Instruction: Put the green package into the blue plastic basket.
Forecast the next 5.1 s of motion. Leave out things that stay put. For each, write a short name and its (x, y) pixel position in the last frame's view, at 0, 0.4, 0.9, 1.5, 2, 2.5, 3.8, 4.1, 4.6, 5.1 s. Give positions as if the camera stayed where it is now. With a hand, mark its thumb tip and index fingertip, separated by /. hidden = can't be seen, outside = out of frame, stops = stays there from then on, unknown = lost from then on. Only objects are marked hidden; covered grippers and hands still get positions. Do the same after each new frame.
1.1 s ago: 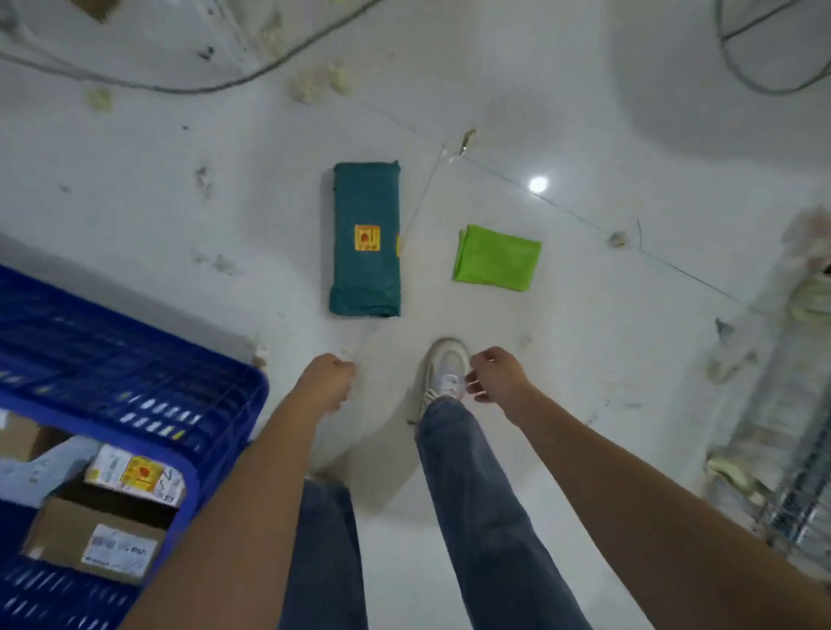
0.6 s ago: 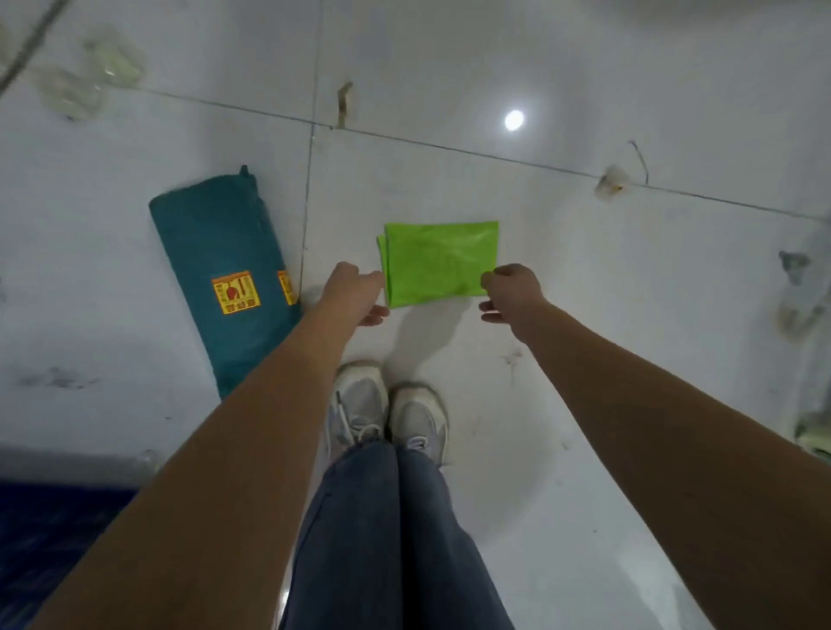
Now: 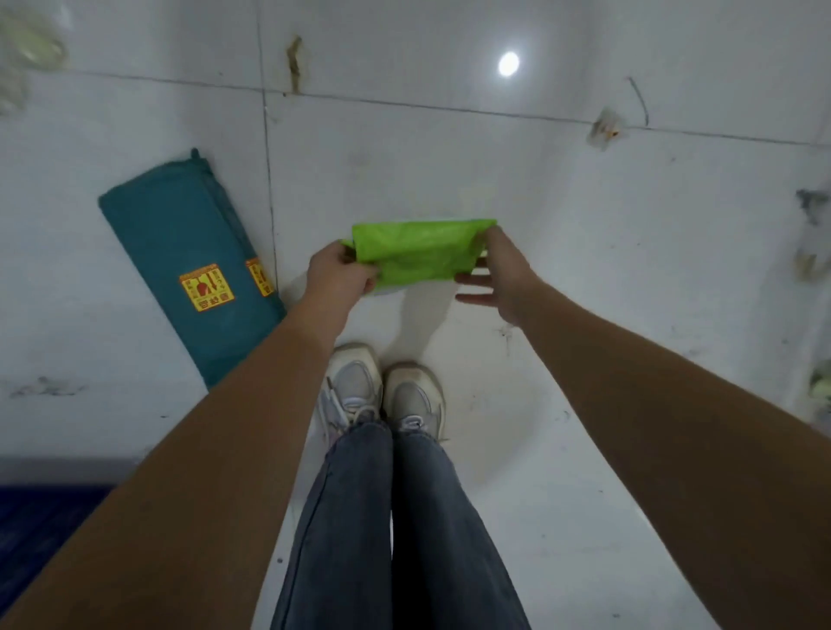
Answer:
lime green mailer package: (421, 251) (412, 406) hidden hidden hidden outside outside stops
long dark green package with yellow sticker: (196, 270) (196, 270) (196, 270) (196, 270) (196, 270) (196, 270) (196, 270) (196, 270) (196, 270) (195, 315)
left hand: (373, 274)/(370, 260) (283, 449)/(302, 410) unknown
right hand: (478, 234)/(463, 247) (506, 416)/(518, 347) unknown

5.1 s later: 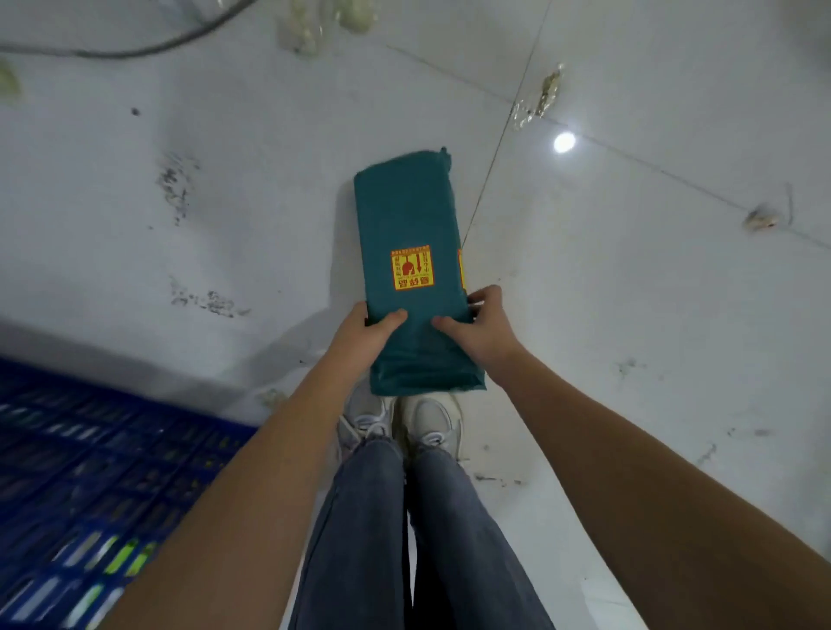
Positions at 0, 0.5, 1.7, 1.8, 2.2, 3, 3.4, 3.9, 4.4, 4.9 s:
long dark green package with yellow sticker: (414, 273) (468, 343) hidden hidden hidden hidden hidden hidden hidden outside
right hand: (430, 316)/(466, 302) (585, 620)/(643, 462) unknown

